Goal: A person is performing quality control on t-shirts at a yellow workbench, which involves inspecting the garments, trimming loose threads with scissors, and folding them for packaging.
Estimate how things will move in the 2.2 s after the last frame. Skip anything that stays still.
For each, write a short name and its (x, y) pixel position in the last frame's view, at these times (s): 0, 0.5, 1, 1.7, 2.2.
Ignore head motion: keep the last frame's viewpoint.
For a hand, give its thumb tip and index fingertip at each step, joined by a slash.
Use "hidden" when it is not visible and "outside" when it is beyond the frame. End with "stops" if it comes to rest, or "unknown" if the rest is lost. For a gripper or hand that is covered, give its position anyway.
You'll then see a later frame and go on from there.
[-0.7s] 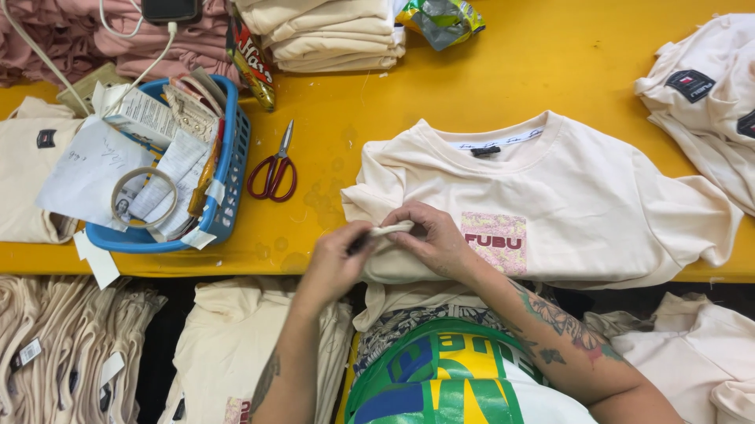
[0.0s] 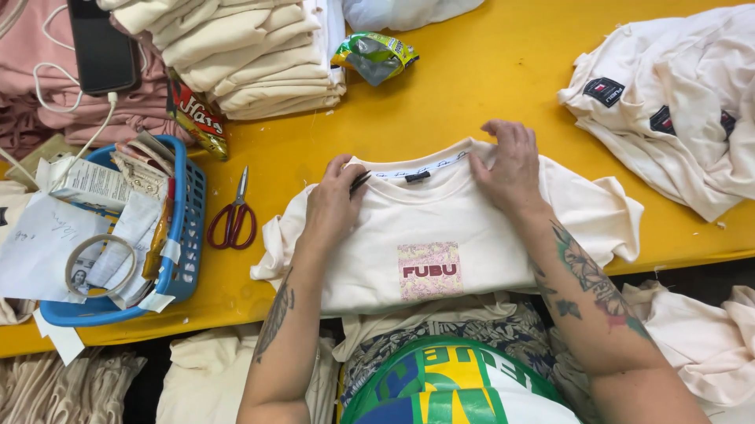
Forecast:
cream FUBU t-shirt: (436, 241) (438, 241) (429, 205) (449, 251) (449, 178)
small black thread snips: (359, 181) (332, 186) hidden hidden (209, 184)
left hand: (364, 188)/(367, 170) (344, 197)/(327, 170) (265, 124)/(234, 89) (239, 187)/(238, 178) (260, 217)/(271, 200)
right hand: (472, 156)/(481, 133) (469, 156)/(494, 130) (518, 42)/(564, 8) (678, 141)/(698, 109) (711, 118)/(715, 89)

